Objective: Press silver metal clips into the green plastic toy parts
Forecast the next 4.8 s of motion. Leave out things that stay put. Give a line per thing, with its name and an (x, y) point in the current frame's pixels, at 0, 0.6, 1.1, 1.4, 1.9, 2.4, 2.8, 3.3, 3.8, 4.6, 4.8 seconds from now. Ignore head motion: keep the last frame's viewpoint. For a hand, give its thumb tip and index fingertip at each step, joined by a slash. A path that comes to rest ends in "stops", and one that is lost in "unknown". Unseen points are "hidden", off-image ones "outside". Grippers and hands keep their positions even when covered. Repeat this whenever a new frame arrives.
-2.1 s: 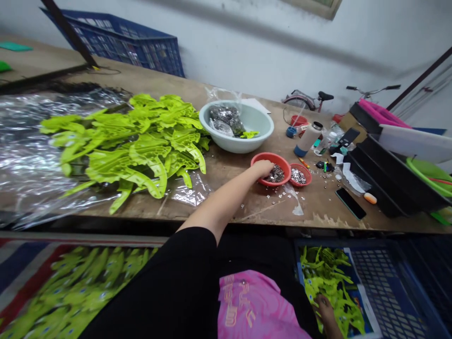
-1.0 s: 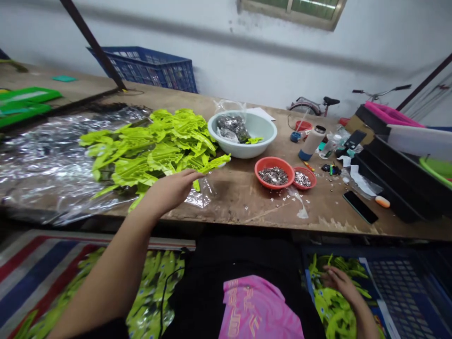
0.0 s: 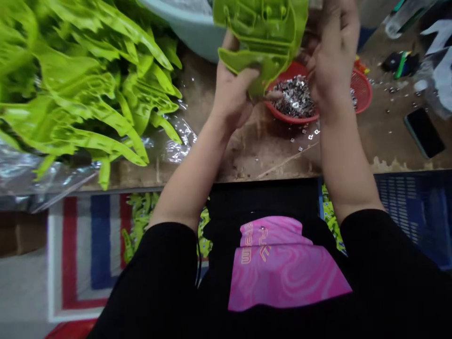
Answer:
lime green plastic toy part: (263, 33) (254, 72) (252, 69) (253, 69) (251, 68) (252, 68) (249, 68) (249, 67) (250, 68) (257, 74) (258, 75)
small screwdriver with clear handle: (335, 96) (312, 88) (304, 82) (292, 69) (309, 52) (321, 44) (313, 59) (295, 97) (301, 76) (289, 81) (291, 81)
left hand: (261, 76)/(245, 24) (246, 92)/(253, 40) (250, 90)/(256, 33) (249, 91)/(253, 38) (257, 95)/(246, 34) (253, 95)/(245, 29) (249, 87)/(244, 47) (249, 86)/(253, 27) (249, 89)/(242, 46) unknown

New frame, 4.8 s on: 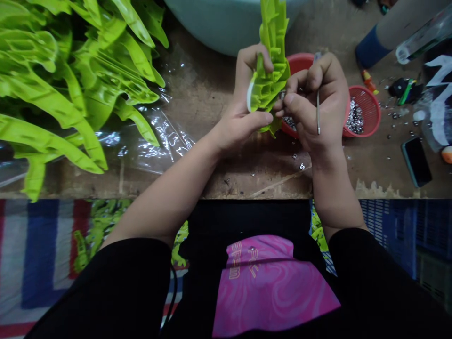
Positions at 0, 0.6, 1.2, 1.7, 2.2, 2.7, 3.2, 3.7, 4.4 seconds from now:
lime green plastic toy part: (270, 77) (276, 74) (261, 67) (251, 47) (260, 61) (268, 68) (270, 71) (270, 80) (273, 119)
small screwdriver with clear handle: (318, 96) (315, 102) (427, 72) (380, 111) (393, 92) (323, 87) (308, 108) (324, 103) (326, 97)
left hand: (288, 65)/(299, 102) (283, 122)/(266, 80) (248, 62)/(262, 43) (214, 25)/(242, 25) (221, 39)/(255, 41) (262, 81)/(269, 49) (272, 86)/(274, 56) (271, 98)/(278, 60) (258, 131)/(288, 100)
right hand: (285, 94)/(314, 89) (281, 89)/(309, 96) (388, 51)/(406, 77) (363, 107)/(387, 100) (370, 105)/(399, 94) (295, 70)/(325, 80) (267, 104)/(302, 107) (284, 98)/(312, 104) (288, 95)/(302, 115)

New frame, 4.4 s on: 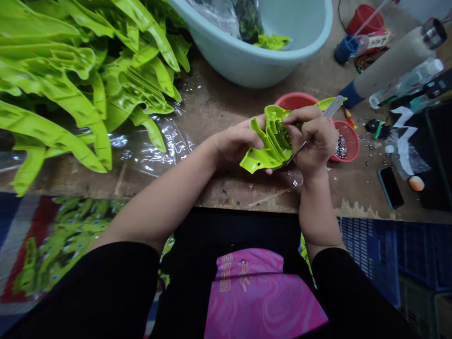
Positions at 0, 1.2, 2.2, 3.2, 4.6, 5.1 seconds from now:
lime green plastic toy part: (274, 141) (274, 143) (273, 112) (291, 115) (283, 128) (427, 220)
small screwdriver with clear handle: (316, 130) (314, 130) (288, 101) hidden (326, 129) hidden
left hand: (262, 149)/(286, 127) (266, 156)/(290, 128) (265, 118)/(270, 96) (287, 121)/(284, 110) (274, 127)/(277, 103) (294, 147)/(288, 147)
right hand: (288, 125)/(297, 140) (285, 124)/(297, 141) (292, 116)/(282, 115) (280, 135)/(295, 104) (293, 119)/(310, 105) outside

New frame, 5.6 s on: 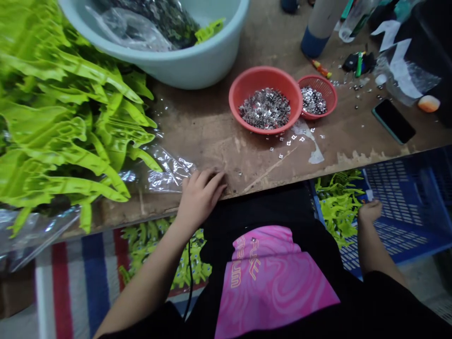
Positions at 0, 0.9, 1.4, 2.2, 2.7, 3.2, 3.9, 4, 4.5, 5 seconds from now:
small screwdriver with clear handle: hidden (294, 170) (292, 168) (315, 143) (284, 148) (305, 127) (323, 125) (320, 125) (328, 169) (334, 208)
larger red bowl of metal clips: (266, 101) (266, 101) (266, 101) (252, 94) (260, 88) stops
bunch of loose silver metal clips: (291, 141) (291, 141) (291, 141) (291, 141) (274, 140) (290, 138) (296, 144) (299, 144) (303, 155) (321, 160)
left hand: (222, 185)/(223, 174) (248, 142)/(240, 140) (255, 139)/(255, 138) (256, 145)/(248, 119) (267, 167)/(250, 139) (289, 152)/(277, 124) (295, 149)/(289, 125) (297, 153)/(294, 132) (304, 166)/(298, 137) (315, 170)/(320, 148)
right hand: (364, 180)/(371, 178) (281, 158)/(279, 157) (283, 157)/(281, 152) (301, 148)/(308, 134) (267, 158)/(269, 132) (298, 126)/(287, 128) (320, 115)/(311, 120) (318, 115)/(309, 121) (348, 126)/(328, 126) (327, 201)/(320, 189)

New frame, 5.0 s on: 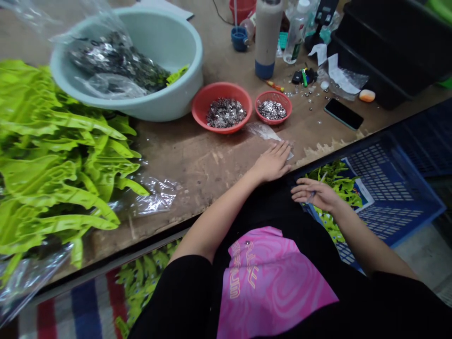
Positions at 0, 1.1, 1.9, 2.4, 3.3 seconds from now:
small screwdriver with clear handle: (313, 195) (300, 179) stops
bunch of loose silver metal clips: (290, 155) hidden (286, 169) (287, 172) (289, 178)
left hand: (289, 165)/(290, 147) (293, 174)/(292, 155) (289, 178)/(289, 161) (288, 181)/(290, 167) (279, 177)/(292, 159)
right hand: (305, 190)/(298, 182) (294, 180)/(285, 180) (293, 180)/(282, 178) (293, 179)/(286, 176) (293, 178)/(280, 179)

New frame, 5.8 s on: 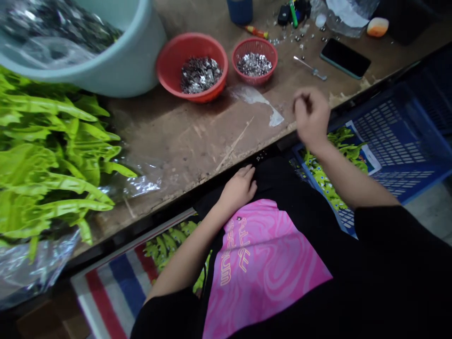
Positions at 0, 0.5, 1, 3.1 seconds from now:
left hand: (254, 181)/(254, 169) (268, 173)/(256, 162) (266, 173)/(257, 164) (267, 175)/(269, 166)
right hand: (293, 106)/(286, 107) (259, 161)/(266, 152) (260, 158)/(260, 161) unknown

